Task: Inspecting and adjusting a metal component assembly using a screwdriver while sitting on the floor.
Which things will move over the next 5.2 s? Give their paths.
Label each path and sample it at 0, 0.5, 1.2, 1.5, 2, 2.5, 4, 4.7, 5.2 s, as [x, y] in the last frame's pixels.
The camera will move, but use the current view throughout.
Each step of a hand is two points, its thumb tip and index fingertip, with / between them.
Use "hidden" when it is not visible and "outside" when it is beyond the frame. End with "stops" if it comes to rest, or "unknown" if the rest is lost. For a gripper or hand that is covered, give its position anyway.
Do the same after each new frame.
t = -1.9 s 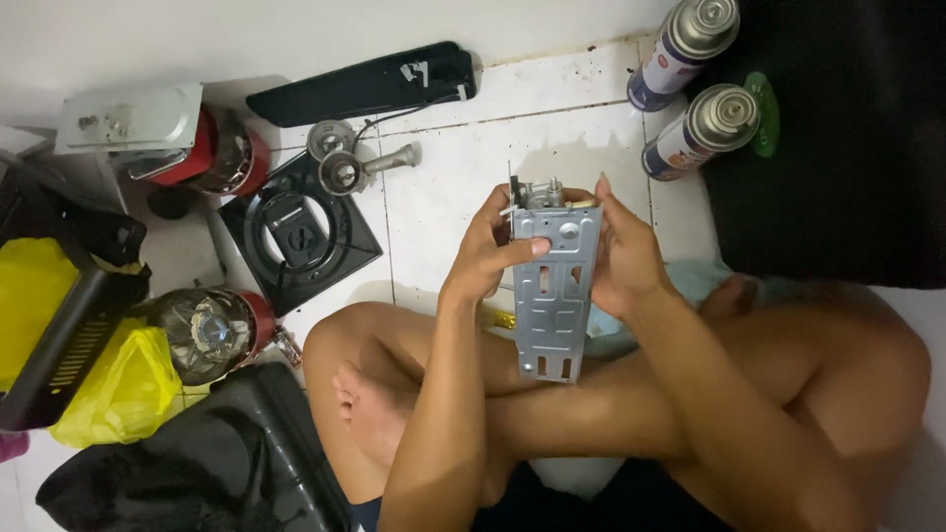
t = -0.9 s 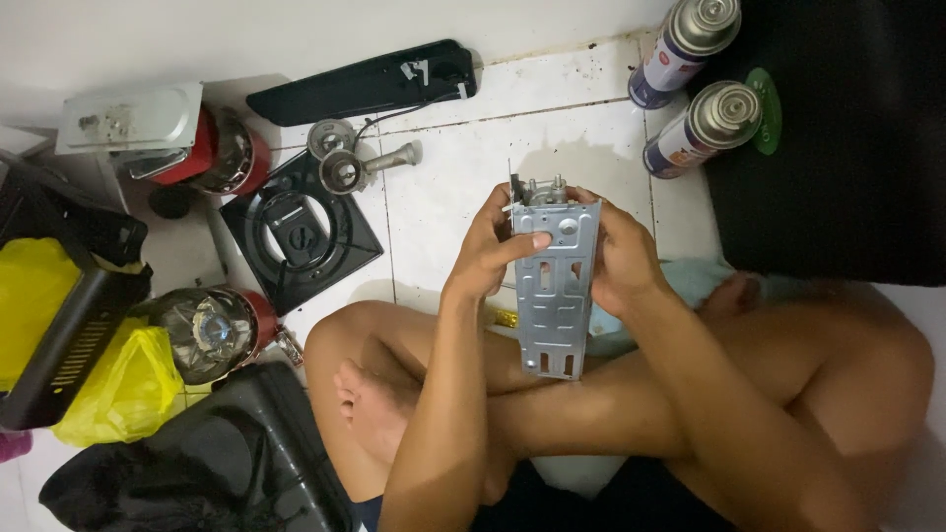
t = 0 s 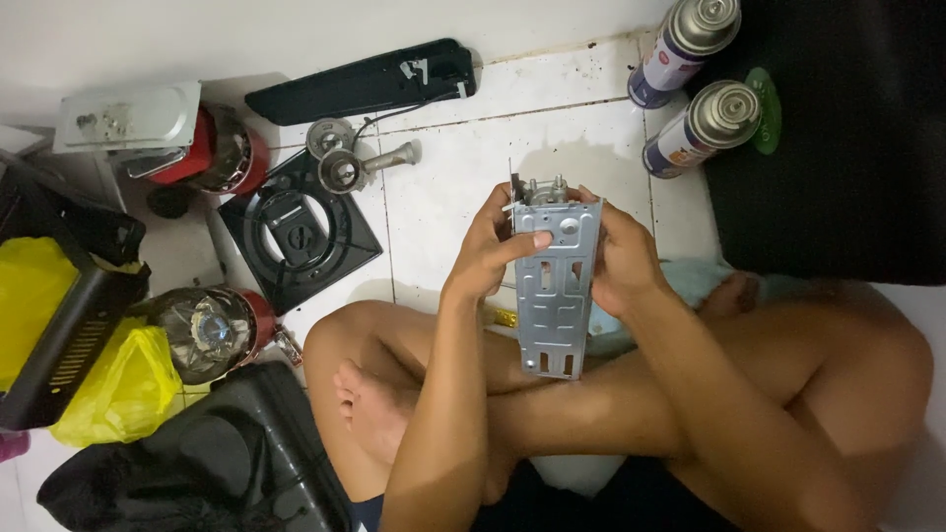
right hand: [591, 191]/[565, 191] [590, 193]/[568, 196] [591, 196]/[569, 199] [592, 196]/[569, 205] stops

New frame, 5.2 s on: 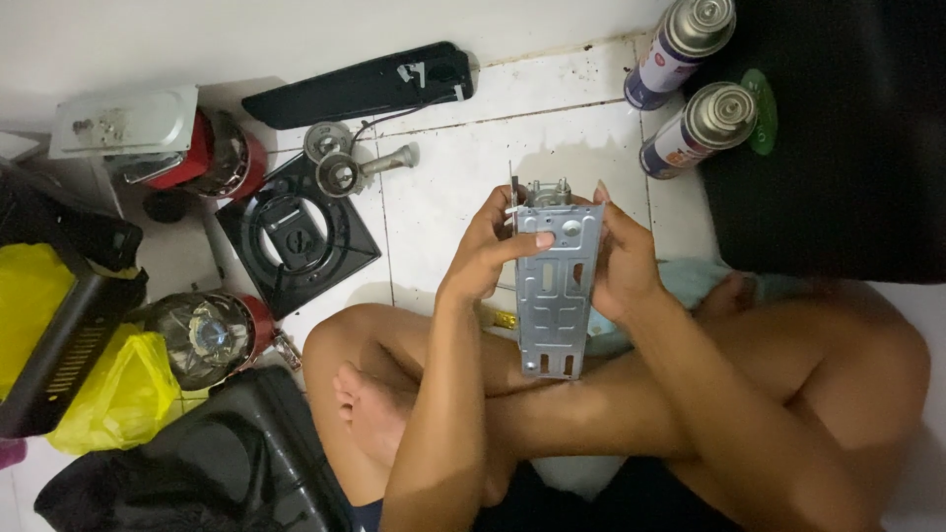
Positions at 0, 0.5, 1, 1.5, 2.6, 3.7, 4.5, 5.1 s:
left hand: [549, 238]/[531, 200] [552, 236]/[533, 193] [557, 236]/[534, 183] stops
right hand: [601, 187]/[572, 207] [578, 217]/[564, 216] [575, 210]/[565, 212] [569, 207]/[568, 213] [567, 208]/[564, 196] [570, 216]/[558, 183] [569, 214]/[566, 211] [623, 184]/[569, 185]

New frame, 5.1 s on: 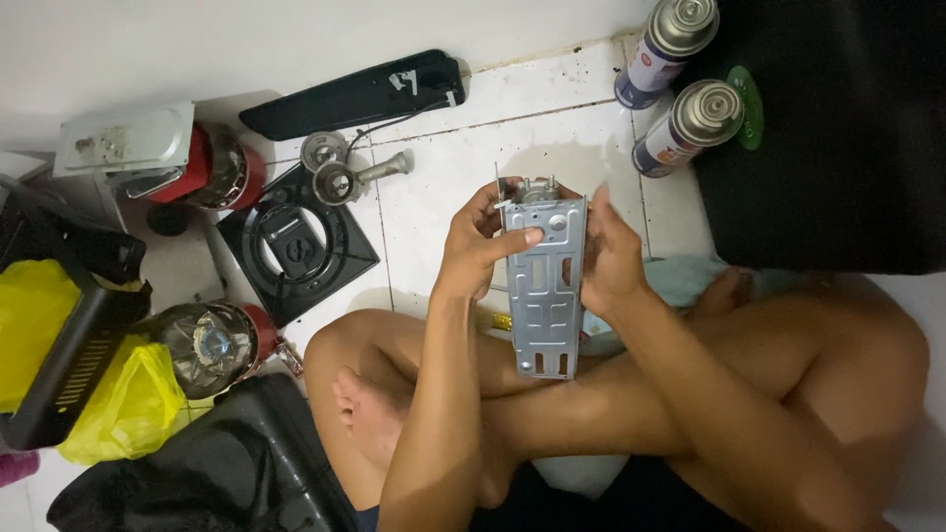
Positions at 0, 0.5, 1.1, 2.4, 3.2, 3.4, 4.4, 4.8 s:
right hand: [610, 187]/[558, 189] [587, 194]/[555, 186] [580, 195]/[557, 187] [578, 197]/[554, 190] [579, 199]/[553, 194] [581, 198]/[554, 192] [577, 204]/[556, 195] [575, 205]/[552, 194]

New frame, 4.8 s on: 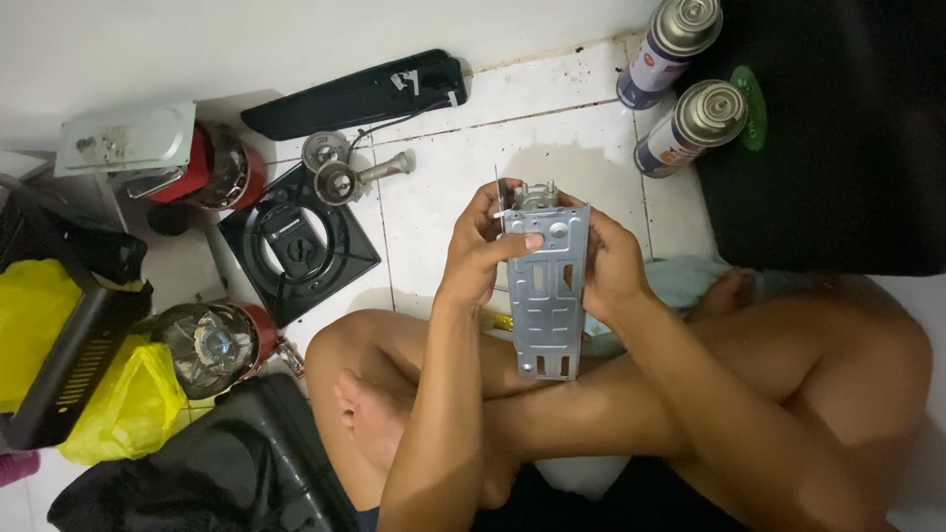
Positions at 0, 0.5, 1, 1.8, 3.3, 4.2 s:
silver metal plate with gas valve assembly: [547, 279] [549, 279] [546, 278] [470, 241] [464, 211] [460, 206]
left hand: [541, 243]/[521, 189] [544, 242]/[522, 187] [542, 242]/[520, 186] [432, 213]/[362, 179] [421, 179]/[357, 172] [412, 175]/[353, 169]
right hand: [576, 207]/[554, 196] [576, 207]/[553, 201] [575, 202]/[550, 198] [566, 216]/[564, 198] [449, 324]/[460, 329] [465, 326]/[474, 319]

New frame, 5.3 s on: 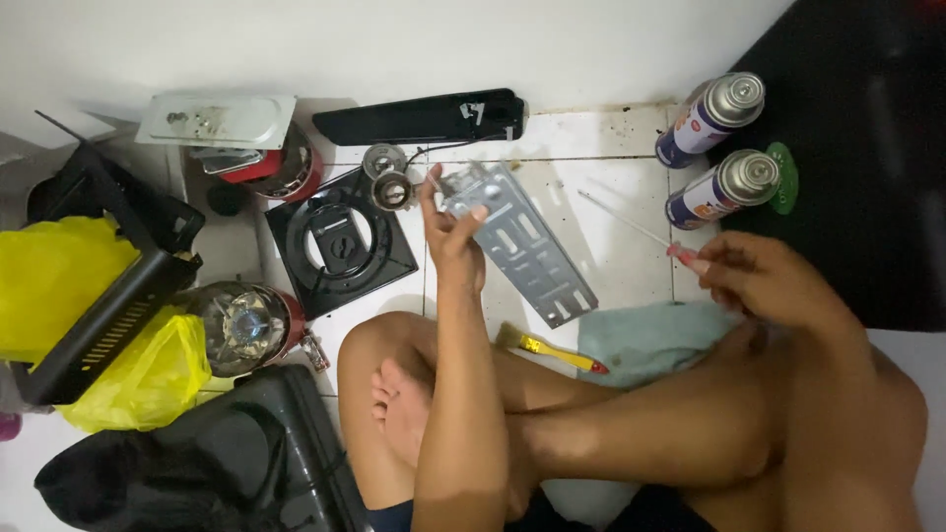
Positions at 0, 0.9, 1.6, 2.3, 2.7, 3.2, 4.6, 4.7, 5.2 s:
silver metal plate with gas valve assembly: [517, 244] [485, 230] [492, 231] [548, 266] [550, 264] [493, 243] [531, 259] [536, 260] [570, 275]
red-handled screwdriver: [653, 238] [569, 143] [592, 150] [639, 202] [644, 208] [649, 225] [639, 245] [631, 236] [625, 225]
small metal screw: hidden hidden [538, 109] [562, 138] hidden hidden hidden hidden hidden
left hand: [482, 219]/[438, 166] [441, 209]/[382, 165] [449, 208]/[393, 166] [531, 250]/[491, 166] [526, 239]/[489, 163] [452, 211]/[394, 174] [498, 207]/[454, 172] [506, 207]/[463, 172] [560, 223]/[512, 174]
right hand: [702, 270]/[699, 270] [593, 162]/[596, 156] [618, 173]/[621, 166] [690, 245]/[680, 231] [687, 250]/[677, 241] [685, 258]/[682, 250] [646, 272]/[645, 278] [633, 269]/[636, 270] [622, 255]/[624, 250]

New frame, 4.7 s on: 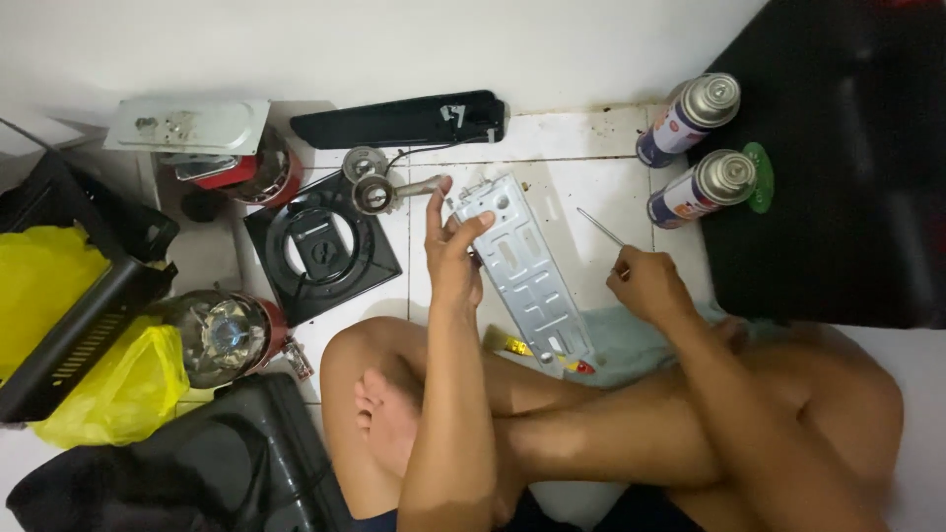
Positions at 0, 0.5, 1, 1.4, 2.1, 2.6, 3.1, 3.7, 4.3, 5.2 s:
silver metal plate with gas valve assembly: [523, 269] [557, 283] [576, 294] [580, 295] [583, 296] [582, 297] [584, 297] [587, 311] [587, 311] [557, 290]
left hand: [492, 216]/[447, 181] [546, 231]/[496, 183] [574, 243]/[524, 187] [583, 247]/[534, 190] [585, 253]/[539, 192] [583, 249]/[535, 192] [587, 250]/[538, 192] [576, 246]/[538, 203] [581, 243]/[540, 202] [524, 230]/[482, 202]
right hand: [619, 274]/[622, 274] [609, 262]/[611, 257] [596, 255]/[600, 245] [601, 250]/[602, 248] [599, 253]/[595, 252] [598, 252]/[595, 248] [597, 250]/[601, 249] [588, 251]/[598, 245] [590, 247]/[591, 242] [660, 281]/[662, 285]

